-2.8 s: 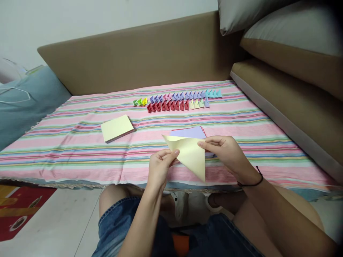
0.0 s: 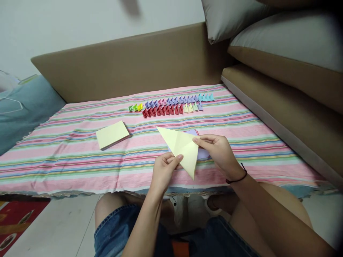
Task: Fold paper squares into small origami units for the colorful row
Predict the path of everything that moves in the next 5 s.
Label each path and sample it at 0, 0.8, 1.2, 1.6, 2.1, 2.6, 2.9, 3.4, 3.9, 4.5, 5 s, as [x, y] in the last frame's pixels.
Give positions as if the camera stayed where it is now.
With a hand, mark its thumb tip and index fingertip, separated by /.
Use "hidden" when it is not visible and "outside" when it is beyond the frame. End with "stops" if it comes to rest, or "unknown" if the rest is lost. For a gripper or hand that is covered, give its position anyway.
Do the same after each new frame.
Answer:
pale yellow origami paper square: [182, 146] [185, 142] [188, 139] [188, 145] [188, 146] [190, 147] [188, 145] [189, 146] [188, 146] [184, 139] [183, 140]
left hand: [185, 156]/[185, 159] [195, 165]/[190, 166] [198, 171]/[191, 165] [176, 151]/[181, 149] [183, 148]/[186, 146] [183, 151]/[193, 146] [184, 150]/[194, 145] [183, 149]/[193, 144] [187, 156]/[194, 143] [183, 149]/[188, 138] [187, 158]/[188, 137]
right hand: [195, 139]/[193, 139] [198, 134]/[198, 135] [201, 131]/[201, 133] [195, 136]/[197, 138] [197, 139]/[197, 138] [200, 143]/[201, 136] [199, 143]/[193, 142] [196, 144]/[191, 144] [198, 144]/[193, 140] [198, 143]/[192, 134] [192, 142]/[187, 138]

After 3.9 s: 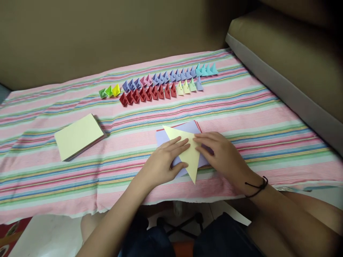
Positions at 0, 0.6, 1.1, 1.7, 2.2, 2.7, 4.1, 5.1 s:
pale yellow origami paper square: [187, 148] [181, 140] [179, 140] [180, 142] [189, 151] [191, 150] [189, 149] [188, 147]
left hand: [187, 165]/[195, 145] [180, 154]/[186, 136] [186, 168]/[185, 135] [184, 159]/[181, 136] [181, 162]/[182, 151] [178, 154]/[182, 149] [186, 180]/[179, 157] [220, 186]/[190, 144]
right hand: [200, 145]/[193, 140] [200, 145]/[191, 132] [192, 141]/[183, 134] [191, 141]/[183, 135] [196, 159]/[191, 148] [201, 163]/[185, 160] [204, 141]/[206, 141] [206, 151]/[200, 134]

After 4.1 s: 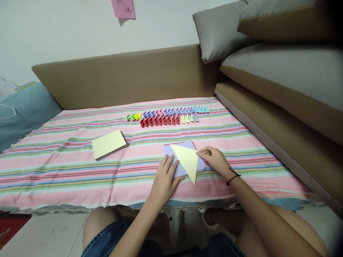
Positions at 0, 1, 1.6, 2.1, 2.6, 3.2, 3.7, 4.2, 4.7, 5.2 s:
pale yellow origami paper square: [188, 159] [184, 148] [173, 164] [181, 186] [175, 197] [169, 213] [173, 213] [166, 202] [182, 224] [178, 216]
left hand: [184, 178]/[180, 161] [199, 168]/[186, 148] [161, 167]/[166, 161] [164, 193]/[153, 168] [150, 214]/[149, 201] [165, 221]/[170, 209] [147, 211]/[151, 210] [143, 210]/[147, 204] [174, 215]/[175, 212] [174, 211]/[173, 205]
right hand: [198, 153]/[200, 154] [192, 149]/[192, 143] [192, 162]/[191, 154] [194, 180]/[194, 165] [200, 212]/[203, 198] [186, 216]/[182, 218] [203, 209]/[199, 212] [199, 212]/[191, 214] [186, 210]/[198, 178] [186, 207]/[195, 181]

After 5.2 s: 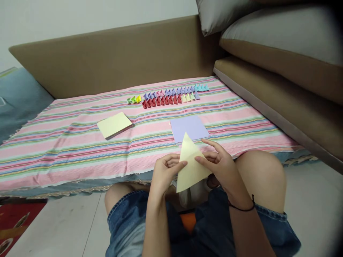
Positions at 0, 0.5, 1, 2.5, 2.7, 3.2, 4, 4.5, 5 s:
pale yellow origami paper square: [191, 166] [173, 144] [185, 145] [183, 162] [185, 155] [186, 143] [177, 143] [167, 143] [181, 146]
left hand: [188, 162]/[185, 160] [172, 149]/[171, 155] [181, 151]/[178, 149] [173, 152]/[173, 155] [164, 149]/[168, 150] [187, 154]/[183, 149] [180, 153]/[175, 149] [168, 152]/[164, 151] [180, 155]/[177, 153]
right hand: [197, 156]/[202, 140] [192, 157]/[192, 150] [186, 153]/[186, 148] [190, 166]/[187, 160] [190, 160]/[190, 160] [187, 154]/[188, 155] [200, 149]/[202, 150] [209, 146]/[208, 144] [183, 155]/[184, 155]

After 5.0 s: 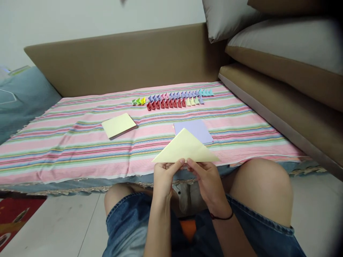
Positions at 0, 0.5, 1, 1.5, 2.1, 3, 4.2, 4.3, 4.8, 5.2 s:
pale yellow origami paper square: [185, 150] [201, 147] [188, 160] [188, 161] [187, 161] [189, 157] [190, 161] [189, 163] [188, 163] [185, 164]
left hand: [184, 159]/[181, 156] [155, 159]/[151, 159] [181, 162]/[179, 163] [175, 159]/[174, 160] [173, 159]/[176, 157] [177, 160]/[175, 164] [177, 163]/[176, 157] [179, 165]/[179, 160] [170, 162]/[165, 153] [172, 160]/[175, 157]
right hand: [188, 160]/[188, 160] [201, 157]/[202, 158] [195, 160]/[194, 159] [196, 163]/[195, 160] [196, 159]/[196, 149] [190, 164]/[187, 151] [200, 163]/[197, 162] [201, 161]/[197, 161] [207, 160]/[208, 142] [204, 160]/[200, 147]

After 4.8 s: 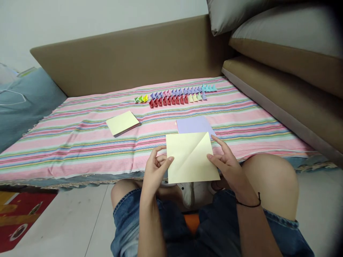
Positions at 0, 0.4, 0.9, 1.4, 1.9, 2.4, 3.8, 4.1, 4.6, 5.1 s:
pale yellow origami paper square: [191, 158] [187, 159] [191, 159] [191, 153] [192, 169] [203, 132] [207, 99] [206, 97] [203, 98] [202, 103]
left hand: [173, 157]/[168, 148] [175, 155]/[178, 152] [180, 150]/[184, 147] [187, 155]/[190, 159] [189, 159]/[191, 161] [158, 130]/[161, 133] [202, 94]/[204, 96] [201, 97]/[202, 97] [200, 94]/[196, 88] [200, 97]/[201, 100]
right hand: [210, 155]/[211, 138] [207, 155]/[202, 143] [201, 154]/[201, 140] [199, 156]/[207, 137] [195, 159]/[194, 157] [211, 121]/[208, 125] [216, 92]/[214, 95] [215, 94]/[215, 92] [212, 97]/[211, 96] [212, 97]/[207, 100]

